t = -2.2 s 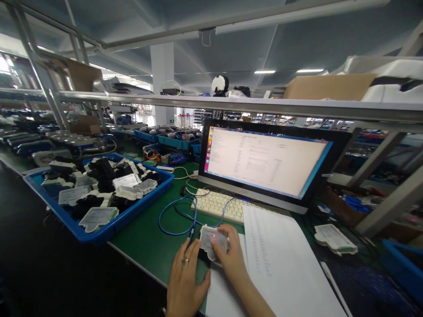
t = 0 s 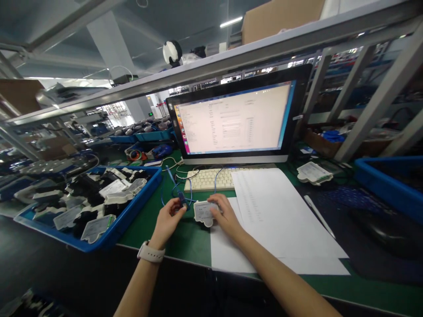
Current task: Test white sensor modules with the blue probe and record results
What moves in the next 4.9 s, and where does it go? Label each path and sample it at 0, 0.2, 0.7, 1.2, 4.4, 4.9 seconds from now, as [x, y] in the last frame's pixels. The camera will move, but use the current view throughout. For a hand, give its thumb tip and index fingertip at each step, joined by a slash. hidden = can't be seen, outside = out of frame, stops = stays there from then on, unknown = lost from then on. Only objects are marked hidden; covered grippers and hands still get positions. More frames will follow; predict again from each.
blue probe with cable: [182, 200] [192, 198] [197, 201] [196, 209] stops
left hand: [187, 207]/[186, 202] [194, 205]/[192, 200] [198, 208]/[197, 201] [198, 214]/[200, 205] stops
right hand: [212, 207]/[208, 202] [212, 206]/[208, 202] [212, 206]/[208, 202] [303, 211]/[300, 199] unknown

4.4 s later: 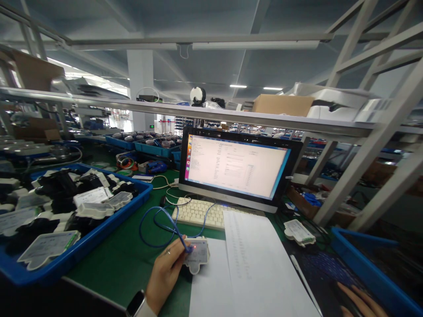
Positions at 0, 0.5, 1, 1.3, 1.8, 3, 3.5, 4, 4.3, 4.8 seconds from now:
blue probe with cable: [186, 247] [186, 247] [167, 241] [168, 242] [169, 244] [174, 246] stops
white pen: [305, 283] [305, 283] [305, 283] [302, 280] [327, 282] [269, 285] stops
left hand: [186, 254]/[191, 245] [185, 254]/[191, 245] [172, 244]/[172, 238] [172, 243]/[172, 235] [175, 244]/[175, 237] outside/[251, 311] outside/[252, 310] outside/[252, 311] outside/[252, 310] outside/[250, 310]

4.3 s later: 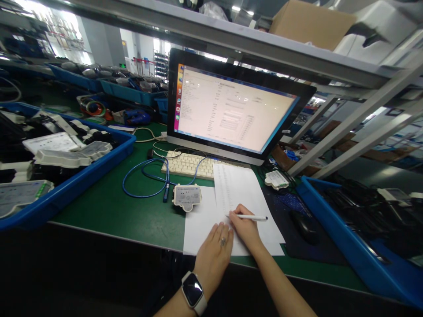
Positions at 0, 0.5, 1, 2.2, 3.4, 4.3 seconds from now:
white pen: [249, 217] [249, 216] [263, 235] [257, 238] [251, 217] [251, 217]
paper record sheet: [244, 199] [244, 199] [244, 199] [238, 211] [236, 206] [236, 206]
left hand: [224, 248]/[232, 230] [226, 246]/[231, 230] [228, 246]/[232, 232] [232, 246]/[236, 236] [231, 249]/[238, 236] [232, 250]/[238, 236]
right hand: [231, 212]/[235, 220] [232, 212]/[236, 219] [246, 211]/[242, 208] [244, 219]/[239, 207] [234, 214]/[239, 223] [235, 214]/[240, 222]

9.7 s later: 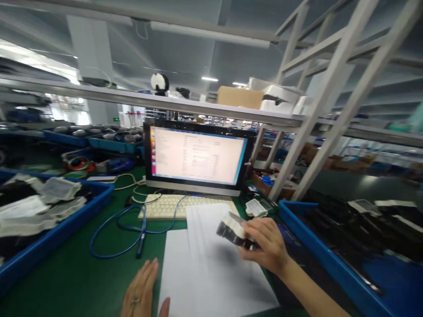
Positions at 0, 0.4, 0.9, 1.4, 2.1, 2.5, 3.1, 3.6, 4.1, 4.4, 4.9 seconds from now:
white sensor module: [235, 231] [161, 245] [162, 257] stops
left hand: [155, 292]/[149, 268] [145, 284]/[128, 261] [157, 275]/[150, 243] [156, 279]/[149, 245] [156, 279]/[153, 253] [156, 279]/[154, 251] [158, 279]/[147, 246] stops
right hand: [239, 240]/[238, 231] [164, 266]/[155, 265] [165, 254]/[167, 243] stops

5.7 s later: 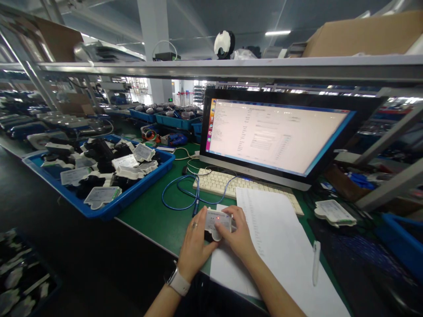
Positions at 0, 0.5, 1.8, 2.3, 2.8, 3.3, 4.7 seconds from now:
blue probe with cable: [196, 207] [196, 207] [199, 203] [218, 204] [221, 210] [214, 217] [212, 217]
left hand: [214, 238]/[207, 209] [214, 237]/[207, 209] [200, 209]/[196, 206] [212, 208]/[210, 200] [213, 213]/[212, 205] [209, 221]/[213, 215] [208, 222]/[214, 216]
right hand: [220, 222]/[222, 214] [220, 223]/[222, 214] [233, 218]/[228, 212] [234, 215]/[231, 210] [235, 215]/[233, 209] [354, 253]/[352, 244] unknown

